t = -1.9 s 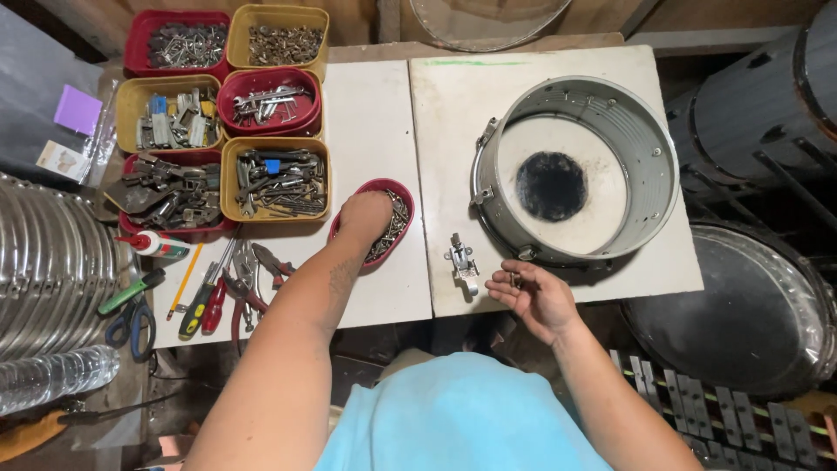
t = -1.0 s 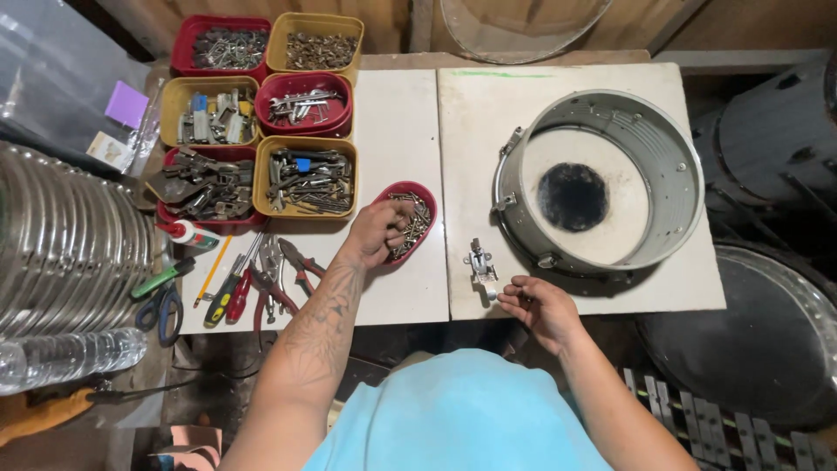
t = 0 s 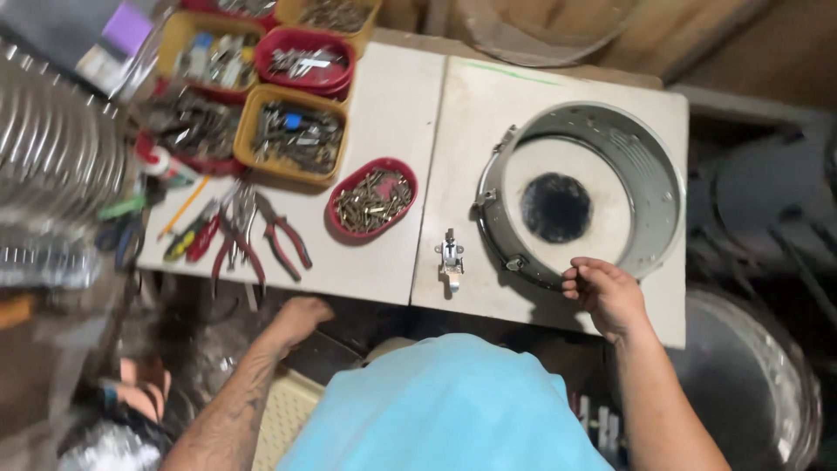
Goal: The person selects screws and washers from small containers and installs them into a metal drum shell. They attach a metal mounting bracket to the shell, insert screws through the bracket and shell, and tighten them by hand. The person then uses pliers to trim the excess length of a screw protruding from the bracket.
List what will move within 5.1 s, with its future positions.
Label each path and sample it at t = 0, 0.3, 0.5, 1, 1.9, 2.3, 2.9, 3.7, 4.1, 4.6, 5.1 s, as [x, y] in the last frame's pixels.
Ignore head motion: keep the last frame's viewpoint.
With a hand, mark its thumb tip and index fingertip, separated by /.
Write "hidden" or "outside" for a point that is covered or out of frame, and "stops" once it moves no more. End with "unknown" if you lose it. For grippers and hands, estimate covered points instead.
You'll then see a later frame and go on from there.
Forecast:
chrome mounting bracket with lever: [450, 258] [450, 258] [450, 258] [450, 258] [450, 258] [450, 258] [450, 258] [438, 254] [393, 251] [383, 252] [383, 252]
beige plastic stool: [285, 419] [285, 419] [279, 458] [282, 460] [312, 460] [390, 464] outside hidden hidden hidden hidden
left hand: [334, 310]/[333, 308] [342, 433]/[324, 433] [357, 439]/[357, 435] [305, 397]/[303, 417] [367, 445]/[368, 459] [439, 457]/[435, 468] [336, 445]/[310, 453] [428, 265]/[422, 260] [382, 263]/[378, 251] [437, 306]/[432, 298] [434, 293]/[427, 293]
right hand: [580, 268]/[575, 261] [596, 256]/[587, 248] [602, 258]/[593, 249] [611, 259]/[600, 251] [603, 260]/[596, 254] [608, 264]/[599, 257] [608, 262]/[598, 254] [576, 262]/[574, 254] [537, 275]/[539, 266] [437, 304]/[435, 293] [434, 300]/[436, 291]

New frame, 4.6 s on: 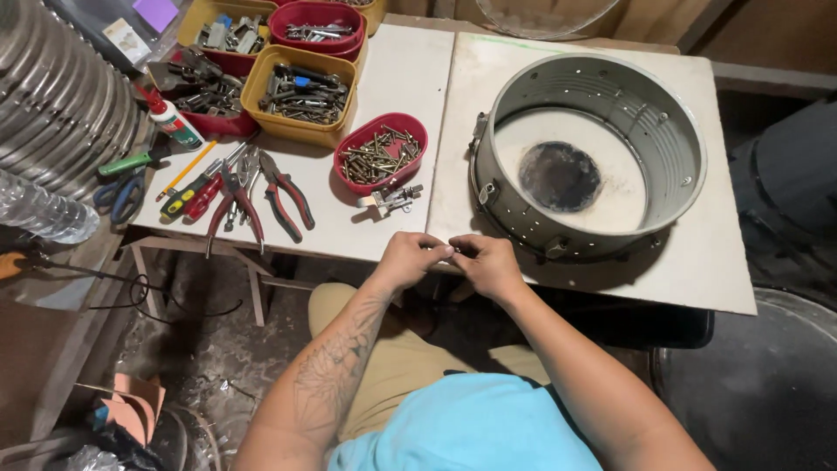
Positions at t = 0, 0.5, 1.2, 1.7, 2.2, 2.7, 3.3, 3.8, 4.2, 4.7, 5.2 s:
small metal screw: hidden hidden hidden hidden hidden hidden [434, 242] [436, 246] [414, 235] [388, 221] [360, 200]
left hand: [450, 252]/[446, 249] [447, 245]/[441, 251] [446, 246]/[443, 247] [443, 242]/[440, 251] [439, 238]/[439, 247] [440, 245]/[441, 240] [441, 245]/[440, 240] [435, 230]/[431, 238] [431, 237]/[431, 251] [404, 220]/[402, 219] [373, 195]/[372, 195]
right hand: [451, 253]/[449, 240] [447, 252]/[449, 241] [449, 243]/[448, 250] [443, 246]/[444, 244] [445, 239]/[443, 252] [443, 243]/[445, 243] [447, 241]/[446, 244] [442, 238]/[441, 243] [430, 246]/[432, 242] [438, 234]/[438, 237] [445, 245]/[445, 249]

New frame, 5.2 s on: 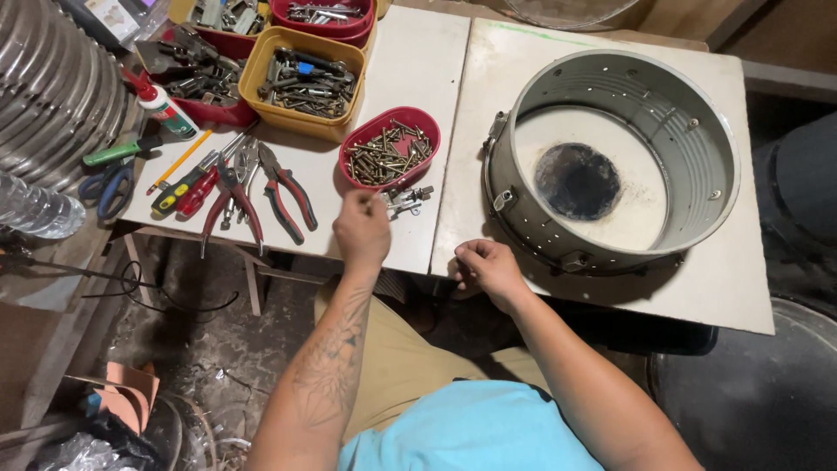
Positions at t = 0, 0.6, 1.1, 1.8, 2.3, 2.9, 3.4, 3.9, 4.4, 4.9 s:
chrome mounting bracket with lever: [405, 200] [394, 205] [390, 203] [404, 226] [426, 228] [420, 233] [431, 229] [441, 239] [512, 256] [542, 237]
small metal screw: [368, 204] [365, 228] [364, 228] [395, 208] [417, 193] [391, 231] hidden hidden hidden hidden
left hand: [382, 200]/[380, 199] [373, 224]/[371, 225] [376, 223]/[373, 222] [388, 201]/[390, 203] [418, 193]/[419, 197] [404, 231]/[401, 229] [416, 237]/[414, 238] [427, 239]/[420, 243] [491, 258]/[490, 246] [518, 231]/[520, 221]
right hand: [456, 254]/[455, 257] [414, 204]/[409, 197] [403, 213]/[404, 205] [416, 226]/[410, 216] [435, 230]/[430, 226] [432, 219]/[439, 227] [447, 226]/[450, 222] [449, 240]/[451, 238] [523, 264]/[525, 261] [544, 253]/[549, 250]

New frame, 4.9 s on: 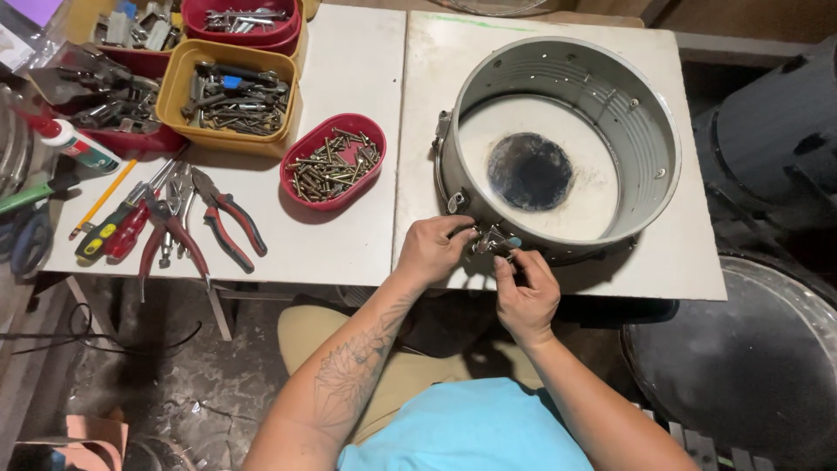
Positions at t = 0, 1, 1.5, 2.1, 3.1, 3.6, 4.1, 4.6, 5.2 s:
chrome mounting bracket with lever: [492, 242] [493, 238] [497, 236] [479, 219] [468, 214] [469, 219] [462, 226] [449, 230] [449, 230]
small metal nuts and washers: hidden hidden hidden [535, 265] hidden hidden [483, 155] [485, 156] hidden
left hand: [473, 233]/[473, 222] [475, 221]/[487, 180] [475, 220]/[490, 180] [458, 205]/[472, 165] [452, 198]/[464, 155] [452, 201]/[462, 154] [452, 204]/[436, 153] [448, 188]/[419, 175] [389, 194]/[410, 195]
right hand: [498, 255]/[503, 251] [493, 254]/[501, 249] [567, 275]/[553, 260] [554, 260]/[523, 245] [471, 180]/[474, 182] [464, 187]/[465, 193] [488, 152]/[485, 153] [491, 153]/[487, 157] [516, 136]/[506, 133]

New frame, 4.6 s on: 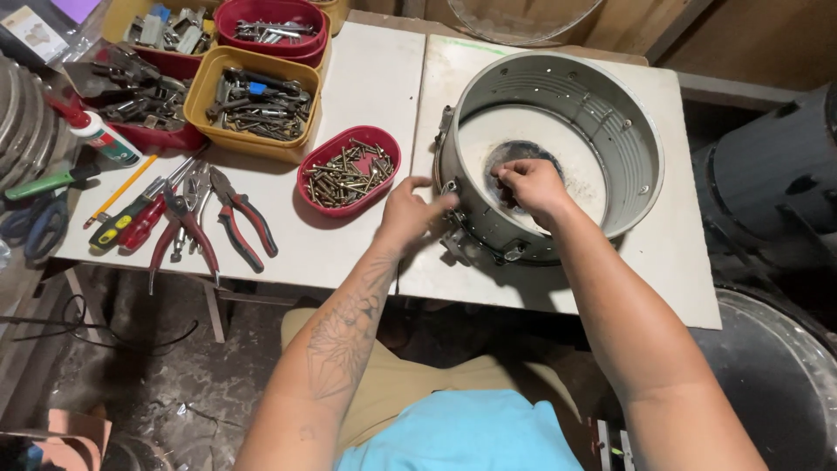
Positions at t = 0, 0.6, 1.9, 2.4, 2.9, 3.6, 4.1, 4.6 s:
small metal nuts and washers: [494, 174] hidden [506, 170] [497, 192] hidden hidden hidden hidden
small metal washers: hidden [411, 230] hidden [379, 227] stops
left hand: [458, 202]/[430, 188] [401, 204]/[420, 206] [381, 227]/[383, 231] [371, 214]/[379, 206] [461, 230]/[456, 204] [457, 192]/[480, 183] [460, 192]/[482, 181] [466, 200]/[477, 182]
right hand: [501, 172]/[496, 175] [527, 158]/[517, 154] [510, 169]/[506, 171] [500, 187]/[501, 197] [482, 192]/[489, 198] [478, 201]/[486, 206] [480, 198]/[481, 206] [471, 213]/[469, 216]

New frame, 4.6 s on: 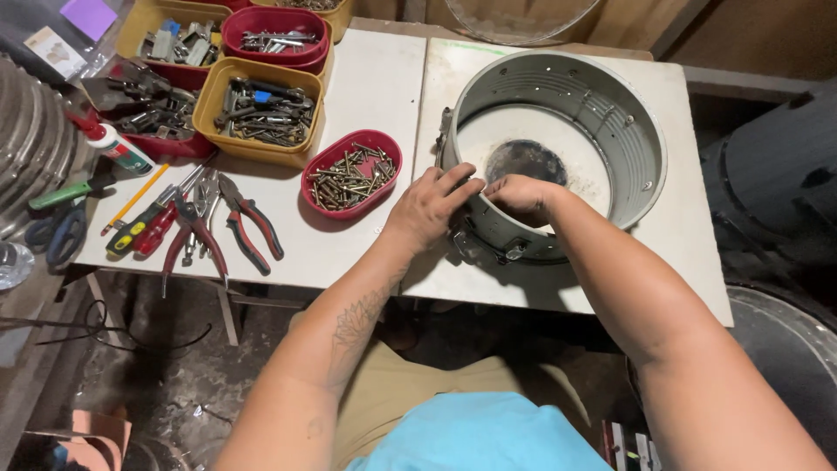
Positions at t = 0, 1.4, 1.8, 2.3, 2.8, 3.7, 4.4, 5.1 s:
right hand: [471, 214]/[470, 217] [479, 211]/[475, 208] [478, 208]/[476, 208] [474, 200]/[474, 204] [477, 209]/[474, 208] [467, 195]/[471, 208] [461, 186]/[475, 211] [472, 185]/[482, 203]

